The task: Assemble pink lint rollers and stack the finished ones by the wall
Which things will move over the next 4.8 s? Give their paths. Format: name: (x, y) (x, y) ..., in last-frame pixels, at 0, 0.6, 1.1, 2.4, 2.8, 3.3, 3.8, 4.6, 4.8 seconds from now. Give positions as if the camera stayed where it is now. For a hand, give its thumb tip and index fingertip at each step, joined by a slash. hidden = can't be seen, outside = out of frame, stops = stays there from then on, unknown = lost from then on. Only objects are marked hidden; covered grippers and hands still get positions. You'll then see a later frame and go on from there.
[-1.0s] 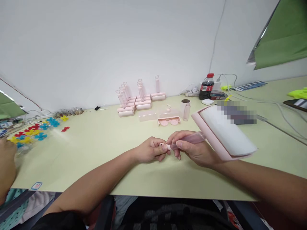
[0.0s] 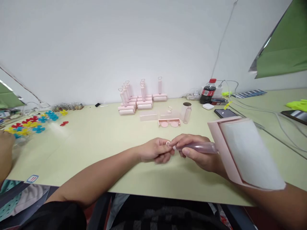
pink lint roller: (235, 152) (185, 127) (162, 135) (144, 117) (143, 108) stops
translucent roller cover: (149, 118) (147, 112) (152, 124) (143, 124) (142, 113) hidden hidden hidden hidden
white adhesive roll: (186, 109) (186, 109) (186, 109) (186, 109) (186, 109) (186, 109) (183, 108) (210, 113) (208, 114)
pink round end cap: (164, 124) (164, 124) (164, 124) (164, 124) (164, 124) (164, 124) (164, 124) (163, 126) (165, 132)
pink round end cap: (174, 124) (174, 124) (174, 124) (174, 124) (174, 124) (174, 124) (174, 124) (174, 126) (176, 132)
left hand: (173, 145)/(170, 154) (146, 116)/(143, 111) (154, 128)/(153, 121) (146, 103)/(140, 105) (145, 97)/(141, 99) (163, 106)/(164, 101) (180, 105)/(180, 104) (190, 142)/(178, 129) (192, 153)/(181, 140)
right hand: (182, 152)/(177, 150) (184, 135)/(179, 141) (170, 149)/(181, 151) (172, 145)/(166, 149) (171, 145)/(166, 150) (185, 121)/(184, 114) (189, 116)/(192, 108) (193, 115)/(191, 113) (190, 118)/(189, 114)

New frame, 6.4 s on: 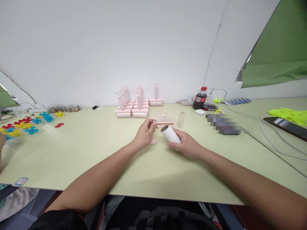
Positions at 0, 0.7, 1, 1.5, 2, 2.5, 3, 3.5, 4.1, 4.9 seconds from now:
white adhesive roll: (171, 135) (171, 136) (171, 134) (175, 138) (177, 139) (172, 131) (171, 126) (174, 125) (176, 124) (170, 135)
pink roller housing: (165, 125) (165, 125) (165, 125) (165, 125) (165, 125) (165, 125) (165, 125) (165, 125) (159, 126) (161, 130)
pink round end cap: (154, 125) (164, 129) (165, 127) (170, 127) (176, 124) hidden hidden hidden hidden hidden
pink round end cap: (153, 141) hidden hidden hidden (156, 140) (157, 127) (158, 125) (161, 122) (164, 124) (160, 139)
left hand: (157, 122)/(158, 124) (164, 130)/(163, 129) (157, 130)/(162, 121) (159, 140)/(155, 134) (157, 143)/(153, 143) (158, 125)/(153, 130) (159, 125)/(156, 121) (150, 123)/(147, 114) (149, 133)/(157, 125) (157, 137)/(157, 135)
right hand: (168, 144)/(166, 137) (167, 144)/(166, 138) (168, 143)/(165, 135) (169, 137)/(171, 138) (174, 130)/(174, 127) (179, 124)/(185, 129) (179, 123)/(180, 127) (181, 122)/(180, 125) (185, 120)/(186, 122) (177, 127)/(179, 130)

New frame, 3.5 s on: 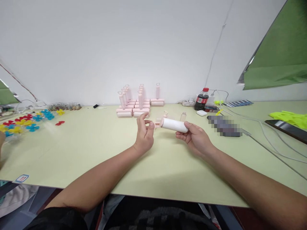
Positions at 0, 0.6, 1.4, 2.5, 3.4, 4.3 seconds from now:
white adhesive roll: (175, 125) (178, 124) (171, 135) (171, 135) (170, 143) (173, 142)
pink roller housing: (156, 125) (160, 126) (162, 130) (167, 124) (165, 137) (162, 142)
pink round end cap: (162, 122) (165, 124) (161, 139) hidden hidden hidden
left hand: (151, 123)/(148, 113) (150, 133)/(158, 125) (157, 137)/(157, 135) (161, 125)/(161, 131) (176, 153)/(170, 138) (172, 151)/(167, 144)
right hand: (183, 122)/(182, 125) (186, 121)/(187, 123) (178, 127)/(179, 130) (181, 123)/(180, 128) (170, 137)/(170, 146) (167, 150)/(171, 144)

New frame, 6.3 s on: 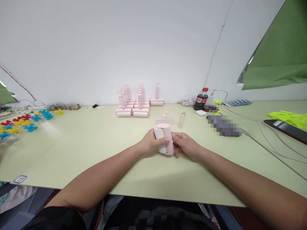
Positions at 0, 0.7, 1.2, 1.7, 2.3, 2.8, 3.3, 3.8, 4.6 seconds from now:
white adhesive roll: (160, 139) (149, 129) (148, 129) (152, 134) (156, 136) (146, 126) (145, 126) (147, 128) (150, 132)
pink roller housing: (168, 139) (155, 129) (154, 131) (158, 135) (161, 138) (152, 126) (151, 126) (153, 129) (157, 132)
clear roller handle: (182, 120) (180, 119) (166, 135) (171, 141) (173, 142) (164, 120) (163, 120) (165, 128) (170, 131)
pink hanging loop cap: (165, 114) (165, 114) (165, 114) (165, 114) (165, 114) (165, 114) (176, 115) (179, 128) (186, 130)
left hand: (172, 140)/(172, 135) (155, 122)/(154, 121) (156, 124)/(154, 124) (162, 129)/(159, 127) (166, 131)/(162, 129) (151, 119)/(149, 120) (150, 119)/(148, 119) (155, 122)/(152, 122) (158, 123)/(153, 122)
right hand: (170, 134)/(169, 144) (176, 128)/(175, 125) (172, 140)/(165, 135) (171, 143)/(165, 140) (173, 141)/(167, 129) (173, 110)/(172, 109) (175, 107)/(176, 115) (177, 123)/(179, 122) (182, 121)/(178, 123)

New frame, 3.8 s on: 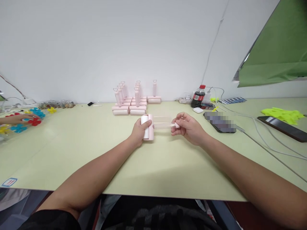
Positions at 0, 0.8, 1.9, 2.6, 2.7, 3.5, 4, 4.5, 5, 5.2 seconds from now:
white adhesive roll: (145, 127) (148, 130) (170, 101) (152, 120) (152, 119) (155, 113) (153, 121) (147, 111) hidden hidden
pink roller housing: (151, 127) (154, 130) (174, 104) (158, 123) (158, 122) (162, 116) (157, 124) (149, 108) (154, 102) (154, 101)
clear roller handle: (163, 126) (168, 129) (182, 115) (170, 126) (170, 126) (173, 121) (169, 128) (162, 107) (154, 92) (155, 91)
pink hanging loop cap: (177, 126) (184, 128) hidden hidden hidden hidden hidden (174, 105) (154, 83) (156, 85)
translucent roller cover: (162, 119) (162, 119) (149, 128) (147, 115) (147, 115) (142, 110) (151, 121) (145, 112) (155, 106) (154, 105)
left hand: (153, 120)/(149, 120) (156, 121)/(151, 120) (146, 134)/(151, 120) (150, 119)/(149, 111) (151, 120)/(149, 110) (145, 114)/(142, 105) (154, 123)/(153, 117) (134, 108)/(141, 113) (151, 122)/(151, 125) (151, 124)/(152, 126)
right hand: (175, 121)/(177, 120) (180, 119)/(176, 121) (178, 117)/(179, 116) (172, 131)/(167, 128) (172, 130)/(168, 128) (175, 126)/(170, 125) (171, 129)/(168, 126) (164, 107)/(165, 104) (155, 90)/(157, 90) (152, 89)/(153, 90)

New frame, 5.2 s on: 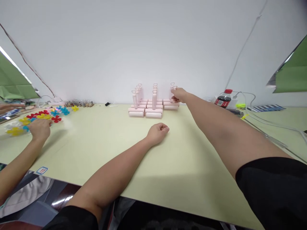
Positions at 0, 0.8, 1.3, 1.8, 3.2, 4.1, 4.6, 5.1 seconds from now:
pink roller housing: (171, 104) (171, 104) (171, 104) (171, 104) (164, 103) (173, 116) (169, 125) (139, 111)
clear roller handle: (174, 95) (172, 94) (172, 94) (172, 94) (172, 94) (174, 99) (158, 121) (127, 112)
pink hanging loop cap: (175, 88) (173, 86) (173, 86) (173, 86) (172, 87) (173, 90) (148, 116) (115, 113)
translucent roller cover: (171, 108) (171, 107) (171, 107) (171, 107) hidden hidden (177, 128) (162, 128)
left hand: (168, 128)/(168, 130) (169, 143)/(169, 139) (159, 134)/(157, 129) (161, 135)/(159, 127) (164, 136)/(159, 130) (166, 126)/(158, 114) (169, 126)/(166, 124) (139, 107)/(139, 110)
right hand: (169, 92)/(170, 93) (177, 140)/(176, 132) (180, 135)/(180, 129) (181, 134)/(181, 126) (160, 102)/(164, 98) (170, 115)/(167, 101) (171, 132)/(171, 121) (165, 131)/(162, 122)

